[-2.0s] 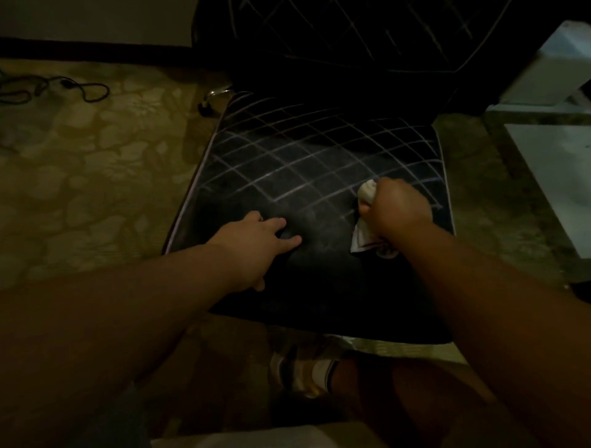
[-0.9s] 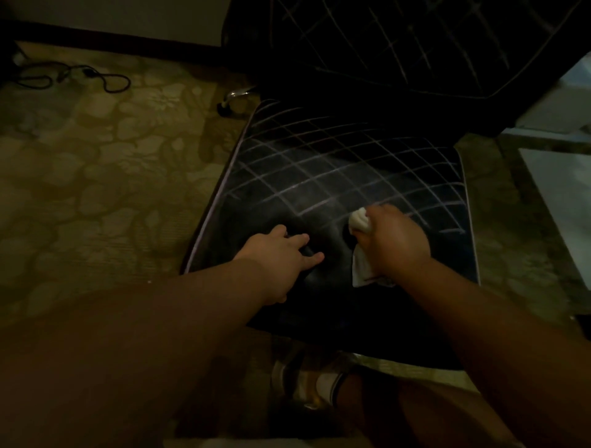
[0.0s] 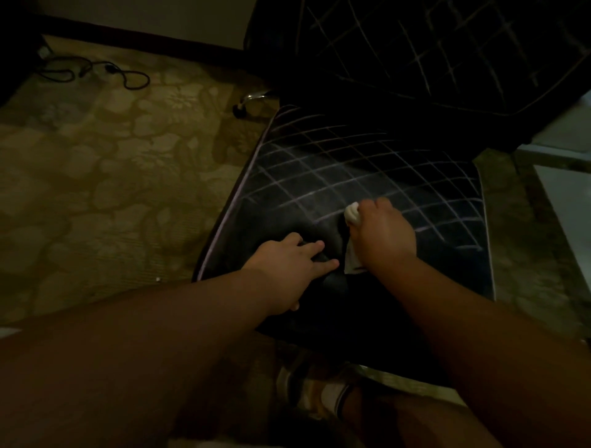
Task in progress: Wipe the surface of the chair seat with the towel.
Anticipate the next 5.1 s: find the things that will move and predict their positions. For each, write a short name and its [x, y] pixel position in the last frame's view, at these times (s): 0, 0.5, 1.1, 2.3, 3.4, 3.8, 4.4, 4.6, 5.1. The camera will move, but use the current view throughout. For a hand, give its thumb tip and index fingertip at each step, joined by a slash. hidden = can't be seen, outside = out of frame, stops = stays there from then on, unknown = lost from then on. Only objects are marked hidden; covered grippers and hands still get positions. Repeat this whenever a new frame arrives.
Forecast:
white towel: [353, 242] [348, 234] [329, 230] [308, 227] [280, 177] [264, 184] [277, 206] [355, 244] [478, 310]
black office chair: [353, 233] [353, 235] [354, 233] [350, 229] [347, 222] [349, 223] [354, 235] [358, 240] [369, 237]
left hand: [296, 301]/[340, 254] [278, 286]/[305, 238] [272, 279]/[302, 237] [276, 270]/[301, 237] [273, 269]/[299, 235] [278, 272]/[301, 237] [276, 273]/[299, 238] [273, 270]/[302, 233] [435, 325]/[447, 295]
right hand: [351, 221]/[361, 210] [350, 217]/[349, 202] [333, 216]/[330, 199] [310, 215]/[299, 195] [289, 179]/[279, 159] [269, 190]/[254, 167] [282, 212]/[269, 188] [346, 232]/[362, 215] [476, 292]/[497, 288]

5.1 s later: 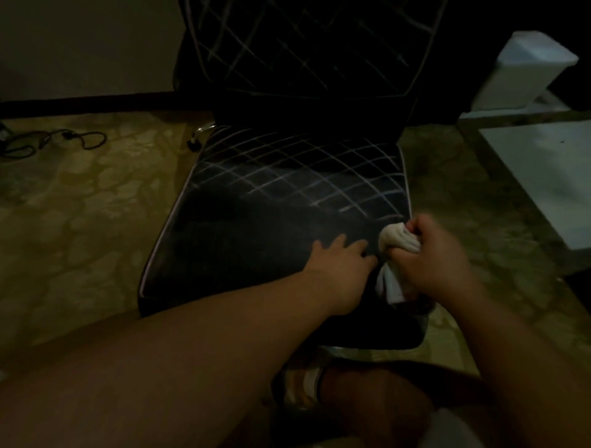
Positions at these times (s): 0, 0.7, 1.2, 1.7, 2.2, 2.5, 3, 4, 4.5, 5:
white towel: [393, 262] [419, 263] [396, 249] [383, 231] [389, 230] [414, 223] [385, 234] [366, 249] [357, 240] [358, 240]
black office chair: [294, 224] [294, 225] [291, 219] [287, 216] [286, 214] [286, 212] [285, 215] stops
left hand: [365, 287]/[374, 258] [375, 275]/[371, 244] [377, 275]/[376, 249] [377, 275]/[368, 248] [337, 275]/[350, 237] [338, 273]/[350, 237] [336, 273]/[349, 238] [293, 283]/[318, 230] [293, 285]/[319, 233] [302, 284]/[323, 231]
right hand: [389, 247]/[402, 238] [417, 242]/[422, 226] [398, 223]/[407, 217] [392, 206]/[395, 190] [389, 205]/[392, 195] [409, 194]/[418, 191] [380, 206]/[385, 197] [369, 231]/[372, 211] [357, 222]/[367, 210] [358, 224]/[365, 207]

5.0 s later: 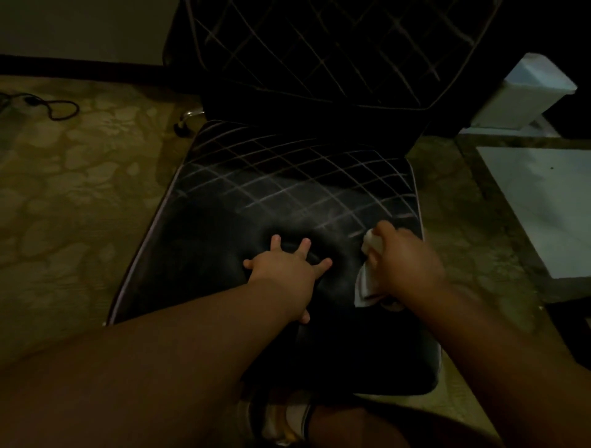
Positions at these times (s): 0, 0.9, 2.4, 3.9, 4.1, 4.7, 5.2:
white towel: [368, 272] [366, 226] [335, 233] [313, 228] [316, 246] [309, 251] [299, 246]
left hand: [303, 320]/[329, 259] [278, 314]/[310, 252] [275, 310]/[307, 254] [290, 279]/[280, 234] [287, 284]/[278, 243] [281, 288]/[274, 247] [280, 286]/[274, 248]
right hand: [369, 255]/[378, 236] [370, 213]/[372, 194] [335, 214]/[339, 196] [309, 206]/[315, 185] [308, 225]/[309, 203] [297, 228]/[298, 209] [285, 222]/[287, 205]

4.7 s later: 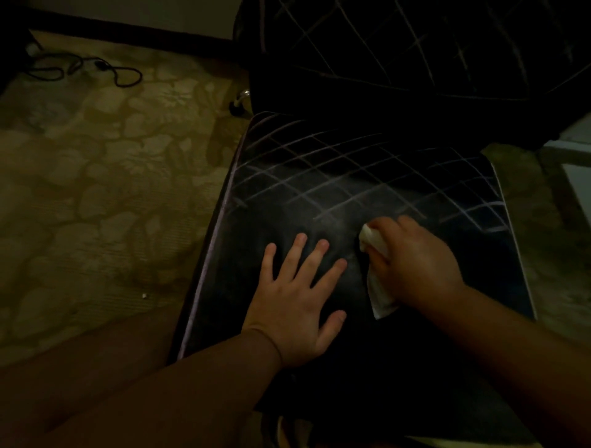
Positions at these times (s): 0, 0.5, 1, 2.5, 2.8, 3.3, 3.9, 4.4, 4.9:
white towel: [377, 273] [366, 266] [356, 256] [283, 211] [251, 217] [281, 207] [424, 307] [512, 323] [497, 304]
black office chair: [356, 246] [355, 244] [356, 243] [346, 232] [346, 232] [349, 232] [364, 256] [373, 253] [367, 254]
left hand: [341, 312]/[336, 262] [340, 310]/[336, 262] [340, 309]/[336, 263] [338, 306]/[336, 254] [339, 304]/[340, 250] [332, 306]/[333, 255] [328, 301]/[333, 252] [421, 322]/[442, 278] [426, 319]/[443, 277]
right hand: [367, 245]/[370, 222] [354, 236]/[357, 215] [345, 240]/[342, 219] [267, 206]/[254, 187] [234, 210]/[222, 198] [261, 198]/[250, 175] [405, 284]/[401, 261] [520, 285]/[530, 276] [505, 266]/[514, 262]

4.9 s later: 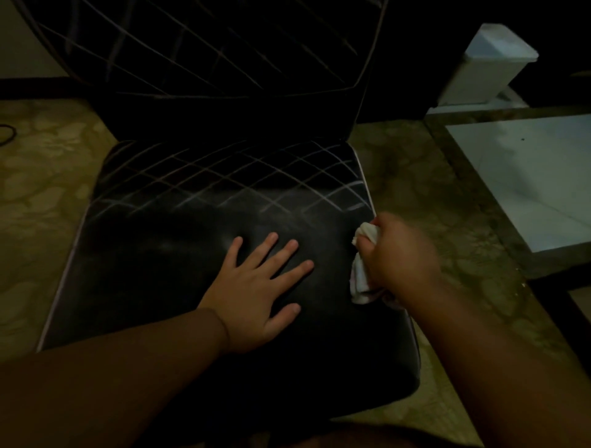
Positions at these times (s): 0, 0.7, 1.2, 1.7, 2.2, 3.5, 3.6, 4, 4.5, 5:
white towel: [364, 268] [406, 311] [385, 284] [383, 270] [378, 269] [354, 233] [354, 247] [345, 235] [340, 235] [328, 232]
black office chair: [231, 259] [241, 311] [237, 295] [235, 287] [232, 286] [235, 284] [236, 283] [239, 287] [237, 288] [238, 283]
left hand: [298, 303]/[310, 258] [336, 370]/[338, 316] [313, 354]/[326, 305] [314, 349]/[328, 299] [316, 345]/[329, 296] [321, 339]/[331, 292] [321, 340]/[331, 295] [308, 341]/[316, 287] [259, 355]/[261, 299] [255, 351]/[257, 295]
right hand: [359, 232]/[369, 226] [394, 273]/[399, 263] [378, 249]/[386, 242] [375, 236]/[386, 235] [367, 237]/[377, 230] [348, 201]/[362, 199] [339, 218]/[352, 212] [336, 206]/[350, 200] [331, 207]/[343, 198] [319, 205]/[331, 196]

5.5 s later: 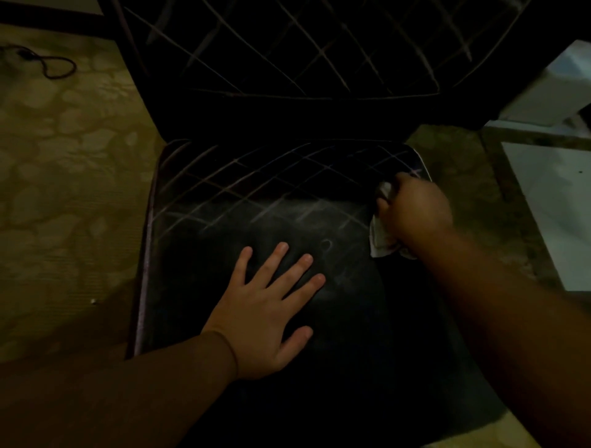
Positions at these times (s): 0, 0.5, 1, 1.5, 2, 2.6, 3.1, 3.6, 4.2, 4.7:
white towel: [382, 225] [373, 231] [361, 236] [345, 241] [334, 242] [326, 244] [309, 243] [305, 229] [288, 210] [273, 212]
left hand: [307, 327]/[314, 274] [306, 327]/[315, 274] [307, 325]/[314, 273] [306, 322]/[315, 271] [305, 321]/[314, 269] [305, 322]/[313, 269] [271, 307]/[262, 249] [266, 308]/[260, 251] [266, 311]/[258, 256] [262, 306]/[257, 252]
right hand: [378, 195]/[393, 191] [364, 201]/[379, 194] [349, 207]/[363, 197] [328, 209]/[338, 196] [312, 210]/[322, 199] [297, 216]/[305, 202] [288, 210]/[301, 197] [283, 199]/[295, 185] [273, 181]/[290, 174] [255, 180]/[268, 169]

